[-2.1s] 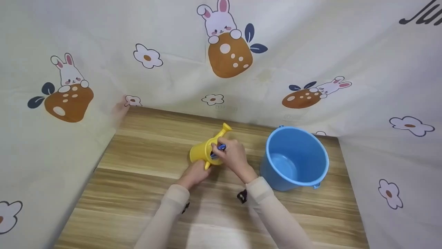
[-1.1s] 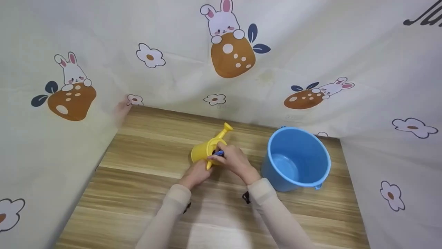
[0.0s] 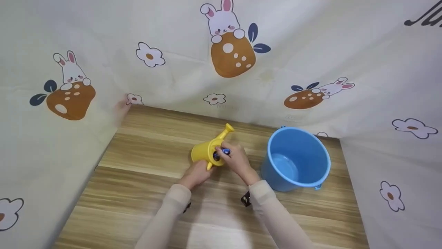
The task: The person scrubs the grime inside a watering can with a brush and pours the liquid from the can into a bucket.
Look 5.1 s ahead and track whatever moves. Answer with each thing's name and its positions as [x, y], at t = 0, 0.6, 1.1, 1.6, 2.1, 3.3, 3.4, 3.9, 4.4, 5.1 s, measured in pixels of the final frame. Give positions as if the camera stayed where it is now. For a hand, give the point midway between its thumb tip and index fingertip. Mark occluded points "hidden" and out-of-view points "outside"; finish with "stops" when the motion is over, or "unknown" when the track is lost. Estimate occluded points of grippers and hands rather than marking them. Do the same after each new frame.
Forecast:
right hand: [216, 151] [219, 151] [220, 150] [222, 150] [221, 150] [226, 153] [227, 153] [227, 153] [222, 153] [224, 158]

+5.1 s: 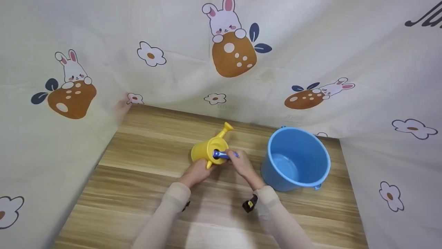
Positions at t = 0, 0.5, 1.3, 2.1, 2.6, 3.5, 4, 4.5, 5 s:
right hand: [225, 157] [229, 159] [221, 158] [226, 160] [221, 159] [218, 157] [213, 156] [215, 160] [214, 162]

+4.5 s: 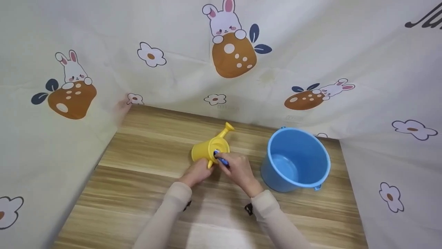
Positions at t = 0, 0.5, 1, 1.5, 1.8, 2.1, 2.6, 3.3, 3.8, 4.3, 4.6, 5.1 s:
right hand: [214, 160] [214, 163] [216, 157] [215, 154] [214, 154] [216, 153] [216, 151] [216, 154] [219, 152] stops

